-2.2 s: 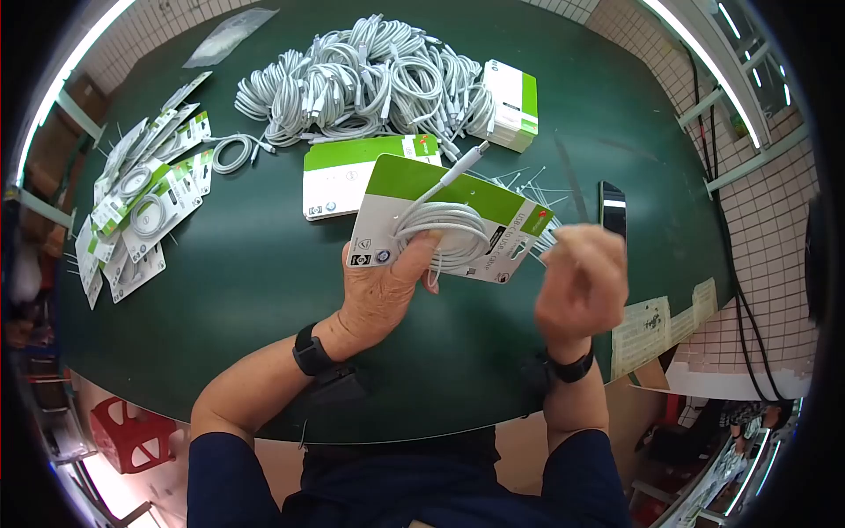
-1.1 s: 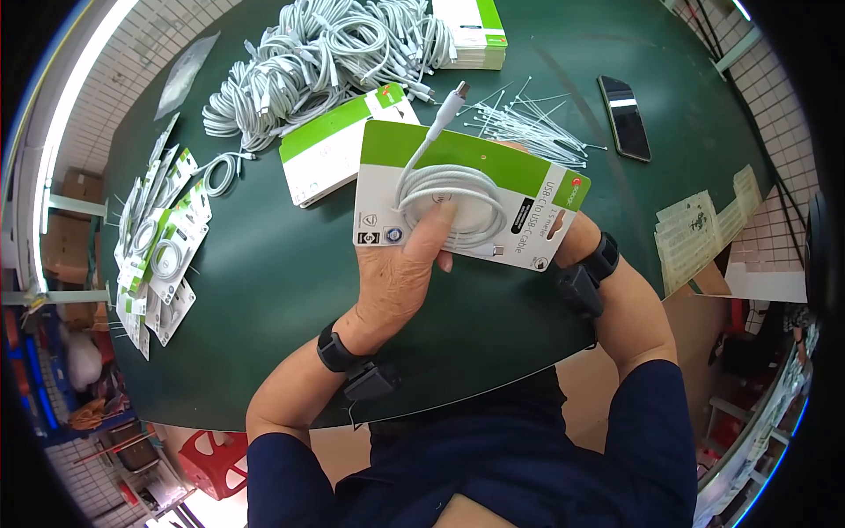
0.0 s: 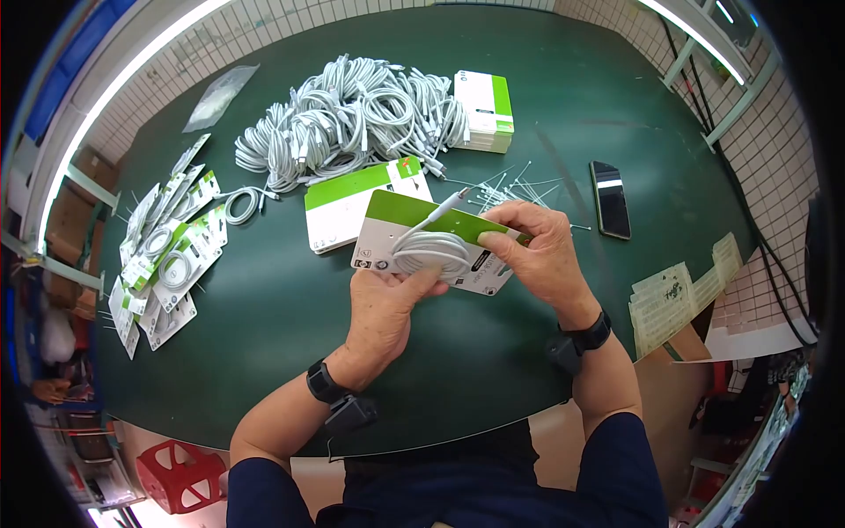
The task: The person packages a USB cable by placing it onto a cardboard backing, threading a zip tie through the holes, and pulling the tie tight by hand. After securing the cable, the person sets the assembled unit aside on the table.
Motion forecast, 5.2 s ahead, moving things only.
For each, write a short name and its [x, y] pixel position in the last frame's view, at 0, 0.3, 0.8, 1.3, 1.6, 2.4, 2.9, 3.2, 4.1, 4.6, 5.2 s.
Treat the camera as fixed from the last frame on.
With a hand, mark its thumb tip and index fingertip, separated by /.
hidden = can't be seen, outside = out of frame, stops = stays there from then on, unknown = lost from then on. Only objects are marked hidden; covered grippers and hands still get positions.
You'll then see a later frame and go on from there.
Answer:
green and white backing card: [440, 243] [440, 267] [438, 290] [427, 285] [425, 282] [423, 283] [433, 279] [434, 280] [426, 282] [446, 293] [448, 299]
coiled white USB cable: [430, 253] [426, 273] [428, 295] [423, 290] [425, 288] [421, 291] [425, 289] [426, 290] [420, 292] [436, 302] [439, 307]
white zip tie: hidden hidden hidden [409, 261] [409, 263] [411, 262] [415, 260] [416, 261] [424, 267] [429, 270] [432, 275]
left hand: [433, 268]/[419, 234] [396, 275]/[378, 213] [406, 286]/[424, 249] [408, 292]/[412, 265] [406, 296]/[406, 280] [399, 295]/[400, 285] [400, 291]/[402, 285] [400, 292]/[400, 286] [393, 283]/[393, 278] [410, 299]/[411, 295] [415, 304]/[415, 303]
right hand: [486, 238]/[480, 224] [473, 254]/[465, 240] [447, 280]/[439, 255] [446, 279]/[449, 268] [443, 281]/[450, 272] [437, 282]/[455, 276] [484, 238]/[490, 220] [516, 227]/[521, 220] [514, 222]/[521, 221] [517, 218]/[517, 215] [517, 222]/[515, 215]

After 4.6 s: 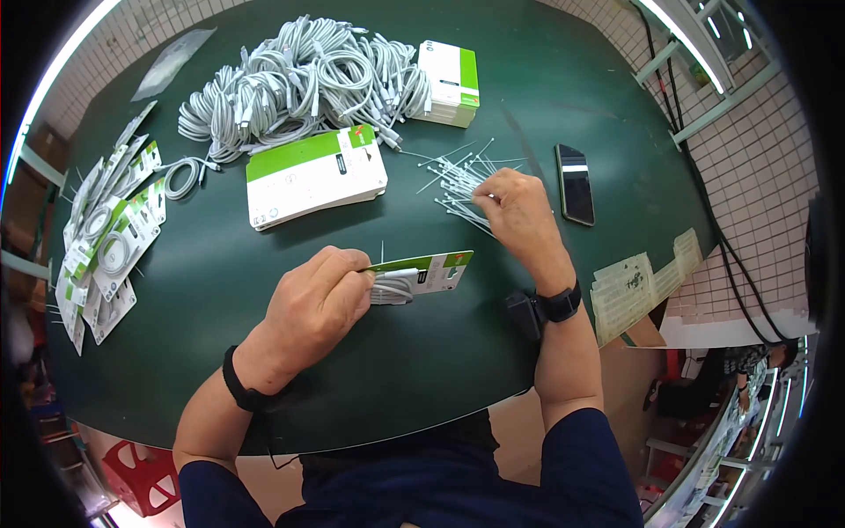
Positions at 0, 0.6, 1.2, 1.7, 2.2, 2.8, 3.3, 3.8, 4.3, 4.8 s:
green and white backing card: [400, 277] [403, 284] [417, 301] [420, 310] [417, 305] stops
coiled white USB cable: [389, 288] [392, 294] [409, 311] [414, 318] [411, 314] stops
white zip tie: [382, 251] [385, 257] [402, 271] [405, 277] [401, 274] [405, 271] [405, 273] hidden hidden hidden
white zip tie: hidden hidden [455, 220] [428, 240] [433, 229] [424, 241] [411, 234] [408, 243] [403, 248] [401, 254]
left hand: [360, 283]/[361, 280] [365, 289]/[365, 289] [381, 306]/[383, 303] [386, 314]/[388, 309] [384, 310]/[387, 305] stops
right hand: [479, 197]/[479, 193] [478, 200]/[477, 193] [470, 176]/[467, 185] [435, 199]/[435, 210] [428, 204]/[427, 216] [425, 204]/[421, 209] [418, 207]/[414, 216] [410, 218]/[406, 226] [403, 229]/[404, 237] [401, 235]/[399, 239]

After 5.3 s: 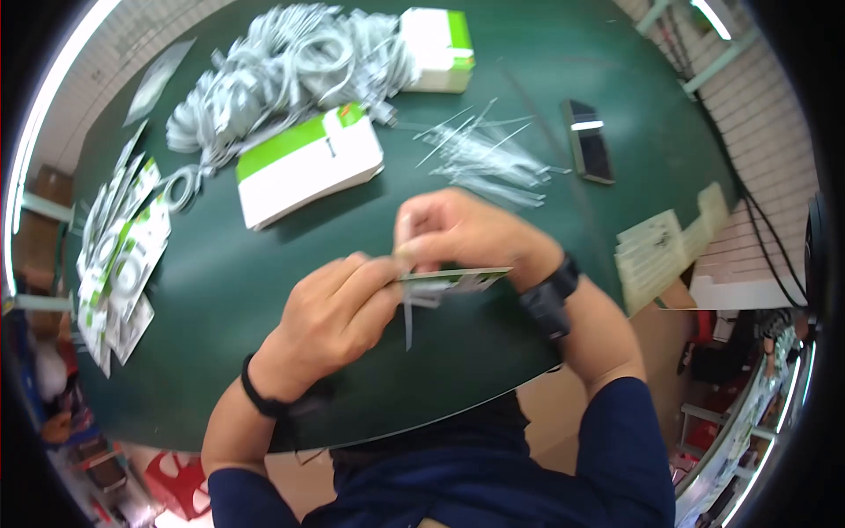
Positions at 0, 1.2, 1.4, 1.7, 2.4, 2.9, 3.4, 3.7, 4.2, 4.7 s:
green and white backing card: [425, 281] [396, 286] [389, 283] [383, 284] [388, 284] [390, 289] [397, 291] [399, 293] [405, 296] [405, 296]
coiled white USB cable: [420, 296] [386, 295] [384, 288] [379, 285] [384, 286] [389, 291] [394, 292] [396, 293] [402, 297] [403, 298]
white zip tie: [408, 312] [392, 250] [379, 232] [376, 230] [383, 224] [393, 237] [389, 247] [388, 246] [389, 241] [390, 238]
left hand: [389, 297]/[391, 289] [365, 279]/[356, 276] [362, 274]/[356, 263] [357, 270]/[355, 256] [362, 269]/[361, 259] [370, 272]/[369, 259] [370, 276]/[373, 262] [372, 278]/[374, 263] [379, 281]/[380, 265] [381, 283]/[381, 267]
right hand: [402, 256]/[408, 255] [423, 207]/[412, 193] [401, 252]/[388, 228] [397, 270]/[387, 252] [400, 267]/[396, 248] [390, 250]/[396, 236] [387, 237]/[382, 236] [385, 246]/[388, 243] [394, 227]/[389, 226] [392, 226]/[393, 223]

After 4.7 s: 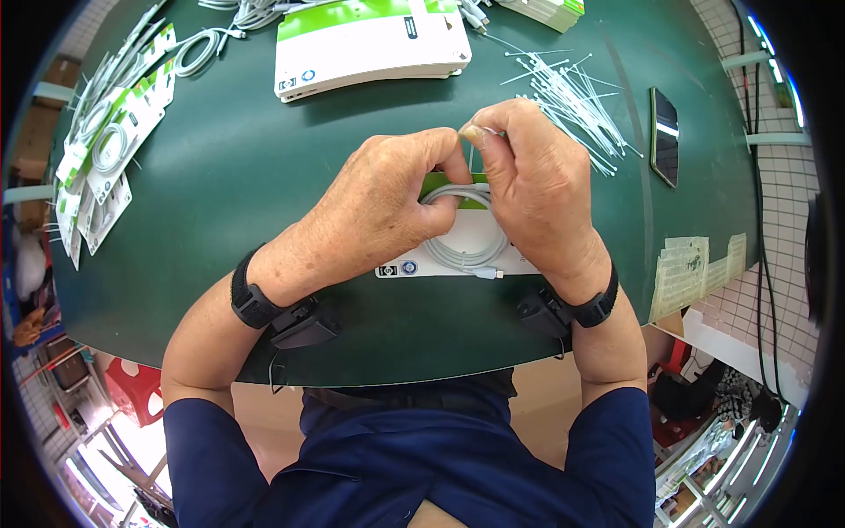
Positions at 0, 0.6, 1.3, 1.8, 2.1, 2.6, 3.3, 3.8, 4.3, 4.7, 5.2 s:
green and white backing card: [466, 227] [457, 221] [447, 211] [440, 207] [437, 205] [434, 206] [411, 231] [425, 171] [543, 264] [536, 257] [535, 263]
coiled white USB cable: [463, 228] [453, 221] [442, 214] [438, 208] [436, 205] [432, 206] [414, 192] [401, 182] [525, 276] [522, 266] [524, 273]
white zip tie: [473, 149] [475, 198] [457, 181] [443, 182] [448, 185] [446, 186] hidden hidden hidden hidden hidden
left hand: [439, 202]/[446, 183] [435, 190]/[436, 177] [428, 180]/[438, 167] [409, 176]/[430, 160] [406, 173]/[427, 156] [404, 174]/[425, 157] [413, 181]/[414, 159] [392, 146]/[390, 114] [495, 247]/[525, 266] [500, 241]/[516, 252] [491, 262]/[526, 245]
right hand: [478, 137]/[486, 132] [468, 202]/[455, 180] [466, 211]/[444, 199] [452, 187]/[492, 192] [456, 198]/[491, 211] [454, 194]/[484, 208] [466, 207]/[476, 199] [498, 155]/[485, 157] [491, 229]/[477, 213] [473, 200]/[469, 192] [461, 169]/[463, 170]

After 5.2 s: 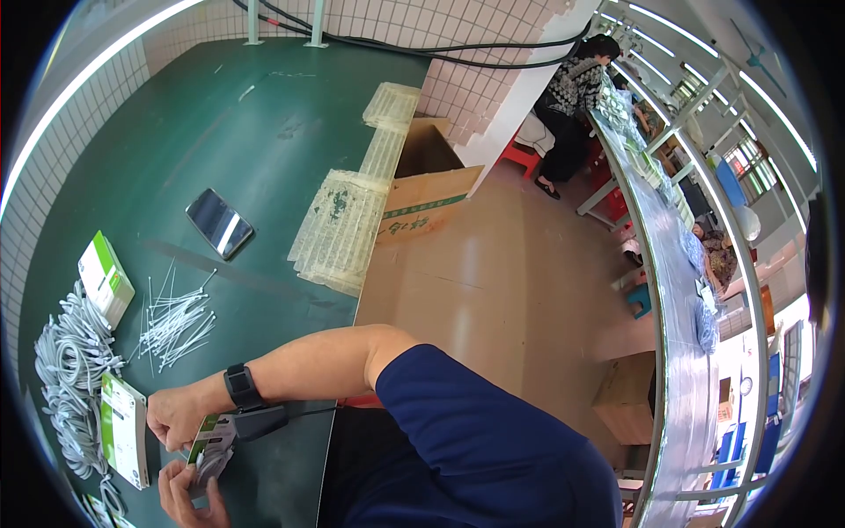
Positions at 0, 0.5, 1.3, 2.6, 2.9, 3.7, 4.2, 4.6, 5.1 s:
green and white backing card: [211, 451] [214, 456] [135, 444] [149, 450] [153, 453] [155, 456] [155, 456] [147, 455] [147, 459]
coiled white USB cable: [214, 461] [218, 461] [151, 462] [160, 465] [165, 464] [167, 464] [167, 467] stops
left hand: [201, 477]/[187, 465] [206, 476]/[193, 462] [148, 476]/[130, 470] [149, 467]/[127, 453] [157, 460]/[141, 447] [153, 456]/[138, 442] [152, 458]/[140, 446] [147, 462]/[131, 451] [152, 461]/[136, 451]
right hand: [177, 449]/[179, 448] [177, 446]/[180, 447] [125, 401]/[123, 402] [152, 458]/[150, 442] [151, 458]/[150, 441] [158, 444]/[133, 428] [152, 448]/[144, 442] [156, 444]/[141, 431] [156, 452]/[139, 430]

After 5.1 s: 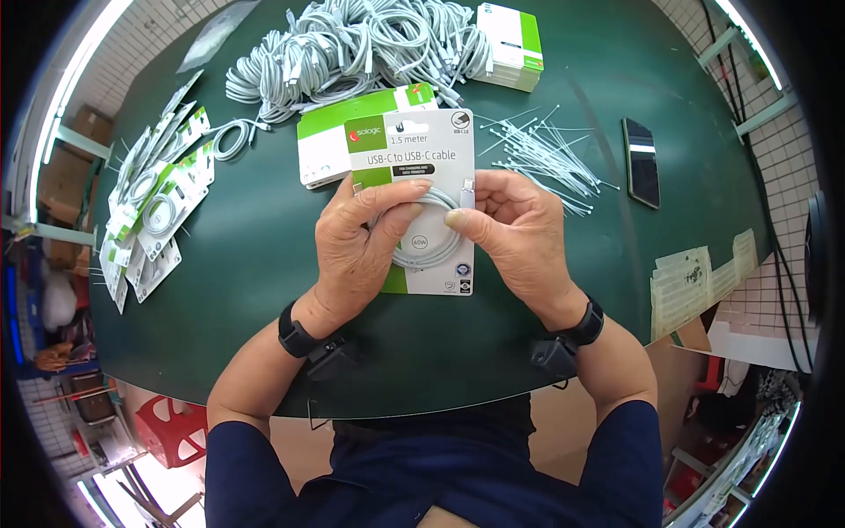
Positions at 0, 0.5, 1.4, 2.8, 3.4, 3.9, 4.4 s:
green and white backing card: [416, 202] [417, 209] [427, 186] [416, 221] [431, 236] [429, 237] [417, 226]
coiled white USB cable: [420, 228] [417, 230] [410, 201] [418, 226] [430, 243] [427, 245] [420, 233]
left hand: [413, 209]/[421, 184] [416, 209]/[423, 186] [394, 213]/[389, 171] [403, 213]/[389, 186] [427, 234]/[396, 203] [427, 233]/[393, 204] [411, 221]/[388, 182]
right hand: [450, 219]/[455, 178] [454, 206]/[446, 196] [487, 178]/[490, 133] [443, 226]/[454, 189] [433, 220]/[439, 195] [440, 205]/[448, 204] [458, 202]/[443, 178]

